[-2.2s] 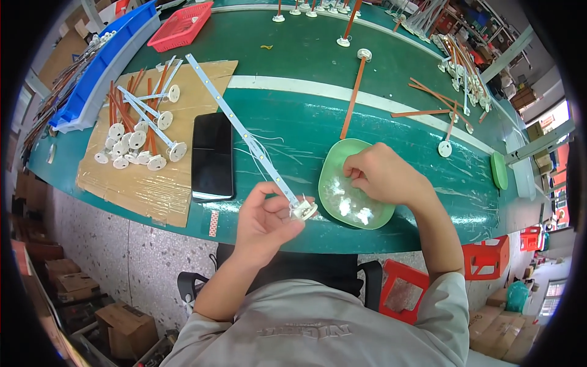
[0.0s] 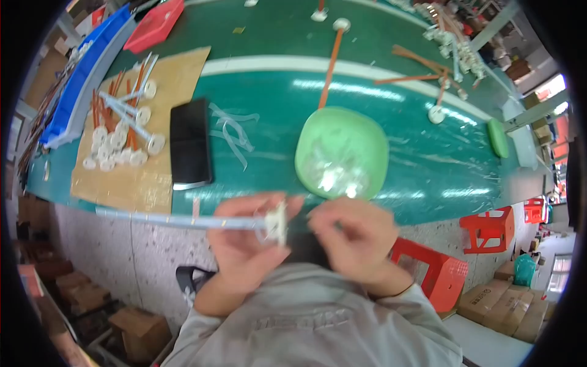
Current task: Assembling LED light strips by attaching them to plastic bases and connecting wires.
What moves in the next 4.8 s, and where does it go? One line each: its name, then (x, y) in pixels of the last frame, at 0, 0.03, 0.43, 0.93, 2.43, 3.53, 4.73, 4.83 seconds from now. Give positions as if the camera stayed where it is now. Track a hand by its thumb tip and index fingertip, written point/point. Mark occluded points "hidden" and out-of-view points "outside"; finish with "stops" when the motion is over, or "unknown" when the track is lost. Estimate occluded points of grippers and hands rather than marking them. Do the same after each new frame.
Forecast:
LED strip with white round base: (194, 221) (194, 224) (187, 224) (187, 227) (179, 229) (96, 105) hidden hidden
LED strip with white round base: (331, 69) (331, 69) (331, 69) (331, 69) (331, 69) (331, 69) (392, 95) (378, 109)
left hand: (283, 254)/(255, 199) (280, 255)/(252, 201) (257, 271)/(232, 211) (271, 275)/(247, 220) (279, 267)/(258, 228) (116, 142)/(100, 115) (313, 204)/(330, 170) (316, 212)/(339, 190)
right hand: (318, 224)/(318, 221) (314, 227)/(314, 224) (275, 259)/(266, 254) (279, 255)/(278, 246) (293, 246)/(292, 247) (367, 227)/(371, 221) (386, 110)/(376, 108) (367, 137)/(359, 134)

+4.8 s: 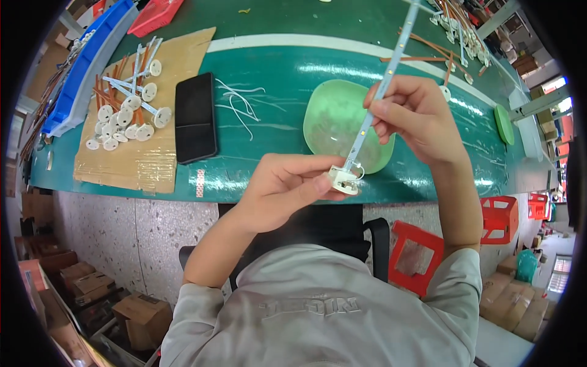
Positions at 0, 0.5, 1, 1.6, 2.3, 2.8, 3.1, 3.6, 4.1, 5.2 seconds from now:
LED strip with white round base: (383, 84) (277, 108) (278, 109) (328, 128) (338, 135) (333, 137) (316, 135) (329, 133) (256, 129) (208, 114)
left hand: (323, 178)/(346, 159) (327, 214)/(333, 163) (324, 215)/(330, 165) (333, 235)/(345, 176) (330, 237)/(336, 184) (328, 240)/(337, 186) (317, 245)/(331, 188) (311, 239)/(330, 178) (285, 228)/(294, 160) (287, 206)/(273, 150)
right hand: (373, 104)/(365, 103) (341, 198)/(357, 181) (349, 196)/(354, 186) (351, 206)/(346, 196) (361, 209)/(361, 196) (350, 222)/(346, 208) (420, 158)/(421, 159) (339, 204)/(340, 187) (513, 134)/(507, 124) (363, 138)/(360, 132)

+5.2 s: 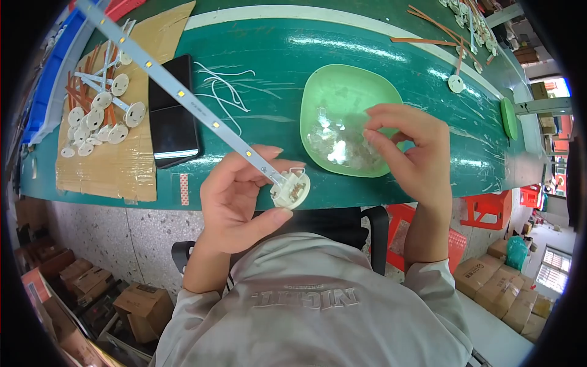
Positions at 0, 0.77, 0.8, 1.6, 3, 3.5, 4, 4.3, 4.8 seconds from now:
LED strip with white round base: (188, 101) (189, 227) (191, 227) (194, 241) (133, 219) hidden hidden hidden hidden
left hand: (288, 215)/(270, 150) (293, 267)/(257, 203) (294, 271)/(258, 202) (295, 286)/(272, 235) (287, 258)/(264, 199) (76, 156)/(76, 133) (61, 106)/(57, 119) (63, 107)/(56, 110) (135, 190)/(135, 186)
right hand: (377, 132)/(375, 125) (301, 235)/(307, 229) (301, 235)/(308, 229) (306, 248)/(305, 245) (302, 233)/(295, 234) (465, 255)/(433, 257) (461, 290)/(431, 282) (480, 261)/(448, 248) (457, 126)/(469, 137)

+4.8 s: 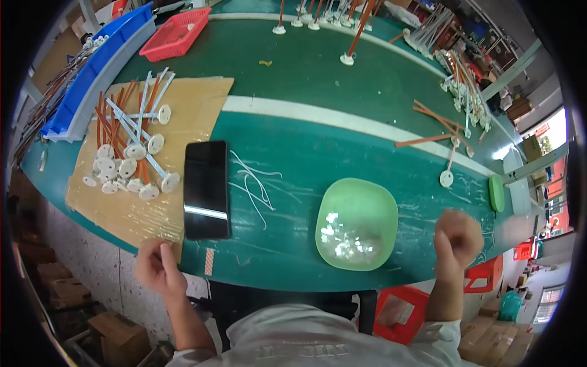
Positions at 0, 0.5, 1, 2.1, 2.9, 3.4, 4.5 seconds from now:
LED strip with white round base: (360, 28) (368, 15) (488, 124) (307, 240) (281, 222) (176, 240) (221, 279)
left hand: (160, 247)/(161, 244) (172, 237)/(170, 238) (261, 287)/(260, 263) (321, 331)/(339, 300) (307, 321)/(324, 279) (286, 271)/(281, 232) (291, 307)/(288, 264)
right hand: (436, 233)/(445, 239) (351, 32)/(367, 39) (397, 158)/(392, 168) (335, 323)/(338, 328) (340, 303)/(340, 305) (371, 214)/(368, 202) (374, 248)/(372, 246)

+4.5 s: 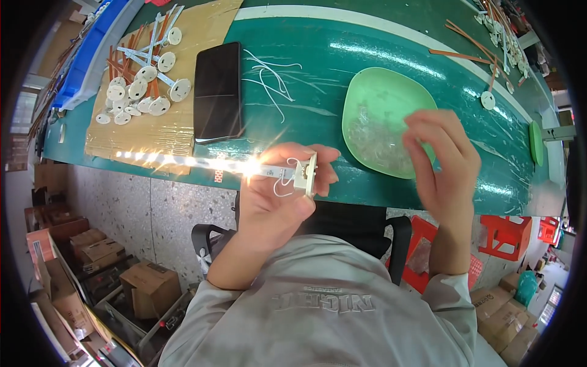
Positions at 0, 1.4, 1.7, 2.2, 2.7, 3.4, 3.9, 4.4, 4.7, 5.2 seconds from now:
LED strip with white round base: (216, 164) (219, 194) (217, 192) (228, 226) (235, 225) (234, 219) (232, 229) (205, 213) (195, 207) (147, 130)
left hand: (305, 207)/(303, 146) (327, 236)/(323, 171) (324, 250)/(324, 185) (329, 281)/(327, 210) (325, 268)/(318, 200) (321, 273)/(317, 208) (317, 282)/(303, 217) (310, 275)/(312, 216) (320, 314)/(343, 273) (190, 157)/(190, 132)
right hand: (413, 143)/(411, 137) (344, 212)/(344, 205) (345, 223)/(337, 219) (331, 246)/(341, 234) (338, 236)/(343, 232) (338, 240)/(339, 236) (333, 236)/(338, 234) (321, 240)/(326, 235) (330, 287)/(328, 289) (392, 261)/(398, 263)

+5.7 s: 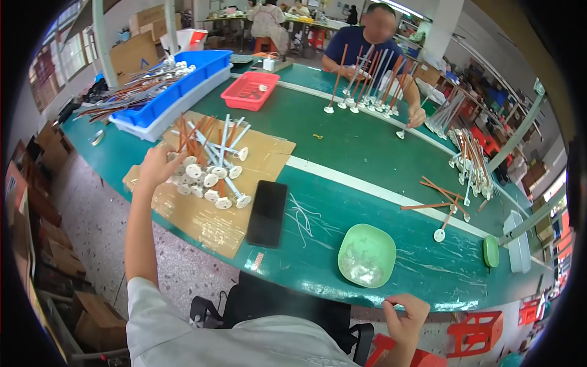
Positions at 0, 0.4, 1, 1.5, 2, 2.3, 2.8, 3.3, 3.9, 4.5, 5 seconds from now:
bunch of three LED strips with white bases: hidden (340, 82) (340, 82) (346, 85) (351, 89) (352, 91) (372, 91) (370, 132) (340, 178) (335, 187) (335, 187)
left hand: (184, 154)/(174, 153) (168, 168)/(170, 162) (182, 200)/(176, 188) (183, 205)/(177, 195) (182, 209)/(178, 199) (186, 206)/(182, 200) (189, 202)/(187, 199) (184, 198)/(184, 199) (185, 195)/(184, 198) (188, 195)/(186, 199) (169, 192)/(173, 197)
right hand: (389, 303)/(392, 301) (398, 252)/(402, 250) (335, 79)/(354, 74) (356, 66)/(385, 63) (359, 66)/(382, 72) (364, 70)/(379, 73) (378, 83)/(385, 89) (376, 110)/(377, 117) (339, 159)/(343, 164) (384, 205)/(388, 203) (405, 214)/(407, 216)

